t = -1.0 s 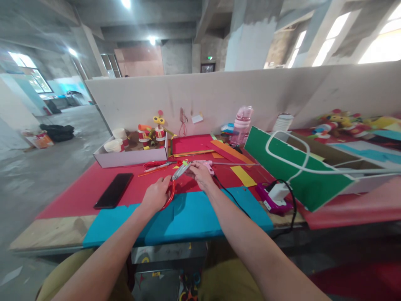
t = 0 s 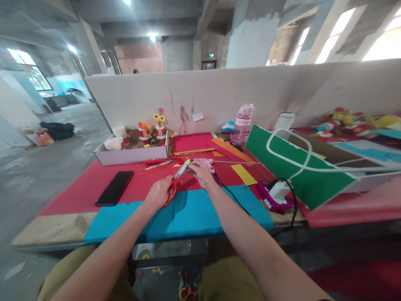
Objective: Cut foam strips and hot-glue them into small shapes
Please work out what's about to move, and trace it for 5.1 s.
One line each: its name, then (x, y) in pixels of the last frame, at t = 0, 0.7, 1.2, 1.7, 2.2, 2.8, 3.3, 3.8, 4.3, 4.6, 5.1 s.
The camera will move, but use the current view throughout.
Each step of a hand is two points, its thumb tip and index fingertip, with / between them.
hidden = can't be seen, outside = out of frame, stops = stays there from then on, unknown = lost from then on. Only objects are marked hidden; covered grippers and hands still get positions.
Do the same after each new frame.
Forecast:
scissors with red and yellow handles: (175, 178) (148, 181) (148, 181) (148, 181) (148, 181) (148, 181) (148, 181) (165, 176) (158, 178) stops
left hand: (170, 186)/(174, 181) (126, 176)/(119, 169) (126, 181)/(119, 175) (102, 194)/(108, 191) (140, 174)/(149, 168) (182, 168)/(184, 165) (182, 169)/(184, 166) (159, 186)/(166, 178) (184, 160)/(187, 160) (186, 165)/(188, 157) (188, 167)/(189, 158)

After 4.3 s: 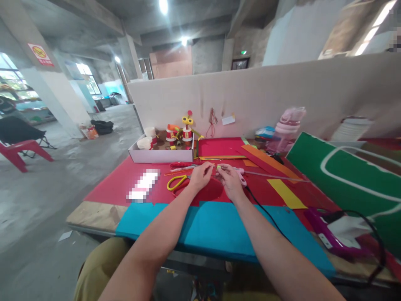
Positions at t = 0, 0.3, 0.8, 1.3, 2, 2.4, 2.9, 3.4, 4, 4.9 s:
small yellow-green foam piece: (219, 168) hidden hidden hidden (206, 176) stops
left hand: (213, 167)/(216, 167) (215, 173)/(218, 164) (217, 174)/(218, 165) (216, 172)/(216, 165) (212, 167)/(210, 164) (208, 163)/(206, 160) (208, 165)/(206, 164) (205, 150)/(207, 151) (225, 207)/(224, 209) (218, 209)/(222, 209)
right hand: (218, 168)/(220, 166) (217, 166)/(217, 168) (216, 168)/(217, 170) (217, 168)/(217, 167) (220, 163)/(215, 167) (222, 165)/(221, 162) (227, 163)/(227, 161) (224, 168)/(222, 167) unknown

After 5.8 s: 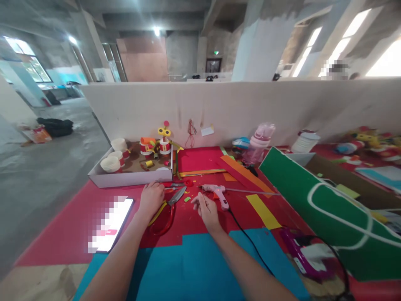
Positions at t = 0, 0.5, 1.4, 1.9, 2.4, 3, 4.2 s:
narrow orange foam strip: (179, 204) (195, 207) (201, 209) (201, 212) (201, 210) (206, 209) (209, 195)
long red foam strip: (160, 192) (160, 192) (160, 192) (160, 192) (156, 194) (179, 187) (197, 224)
left hand: (163, 190)/(164, 194) (171, 188)/(174, 190) (189, 193)/(191, 196) (176, 186)/(178, 187) (173, 183)/(174, 185) (187, 196)/(191, 191) (202, 210)/(200, 237)
right hand: (198, 194)/(191, 200) (201, 190)/(197, 192) (192, 196)/(192, 200) (192, 196)/(190, 202) (196, 194)/(192, 198) (204, 189)/(199, 197) (204, 191)/(197, 191)

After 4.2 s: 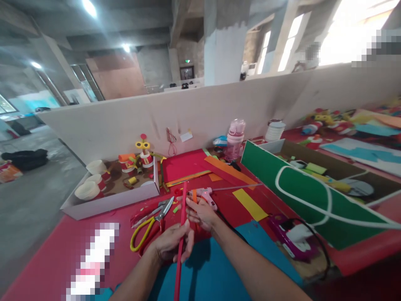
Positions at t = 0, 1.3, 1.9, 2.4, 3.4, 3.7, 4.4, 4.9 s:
narrow orange foam strip: (195, 201) (195, 208) (189, 212) (189, 217) (191, 228) stops
long red foam strip: (182, 237) (183, 244) (178, 247) (182, 239) (184, 209) (188, 203) (185, 205) (185, 205)
left hand: (188, 220)/(191, 249) (186, 214)/(195, 228) (183, 213)/(193, 227) (181, 211)/(188, 212) (184, 212)/(187, 222) stops
right hand: (186, 199)/(180, 201) (193, 189)/(184, 192) (183, 200)/(184, 204) (188, 195)/(186, 199) (188, 195)/(191, 201) (192, 191)/(188, 194) stops

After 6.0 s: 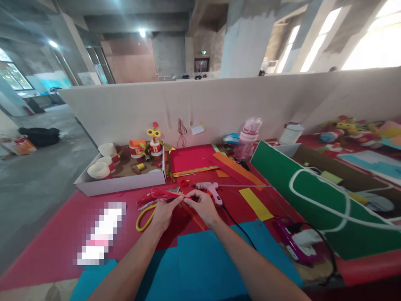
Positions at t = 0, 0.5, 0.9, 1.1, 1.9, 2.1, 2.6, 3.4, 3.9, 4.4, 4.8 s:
scissors with red and yellow handles: (152, 212) (152, 212) (152, 212) (152, 212) (152, 212) (152, 212) (152, 212) (152, 212) (152, 212) (167, 211) (164, 239)
long red foam strip: (169, 195) (169, 194) (168, 195) (168, 195) (173, 194) (174, 193) (179, 196) (182, 196) (190, 194) (194, 187) (194, 186)
left hand: (183, 197)/(183, 195) (182, 196)/(181, 193) (182, 195)/(182, 194) (182, 195)/(181, 194) (183, 196)/(181, 198) (181, 195)/(179, 198) (183, 197)/(182, 198) (182, 198)/(182, 197) (161, 198)/(161, 199) (159, 221)/(160, 206) (166, 233)/(170, 213)
right hand: (184, 200)/(186, 199) (184, 199)/(186, 197) (185, 198)/(185, 197) (185, 198)/(185, 197) (185, 199)/(184, 197) (186, 198)/(184, 200) (186, 198)/(184, 200) (186, 198)/(184, 201) (189, 194)/(188, 199) (196, 185)/(190, 191) (198, 185)/(190, 189)

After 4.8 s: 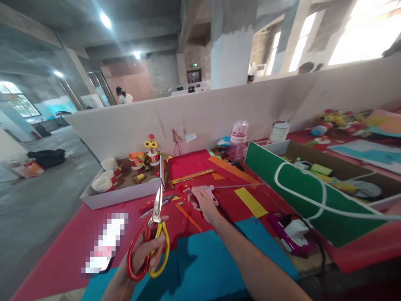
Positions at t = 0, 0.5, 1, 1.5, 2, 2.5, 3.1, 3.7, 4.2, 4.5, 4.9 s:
scissors with red and yellow handles: (154, 232) (171, 233) stops
left hand: (163, 235)/(167, 216) (180, 239)/(189, 221) (183, 236)/(191, 218) (183, 236)/(193, 225) (183, 238)/(194, 226) (183, 238)/(193, 224) (183, 238)/(192, 226) (183, 237)/(190, 220) stops
right hand: (191, 188)/(186, 193) (189, 192)/(187, 195) (189, 196)/(187, 195) (191, 197)/(186, 191) (188, 194)/(185, 193) stops

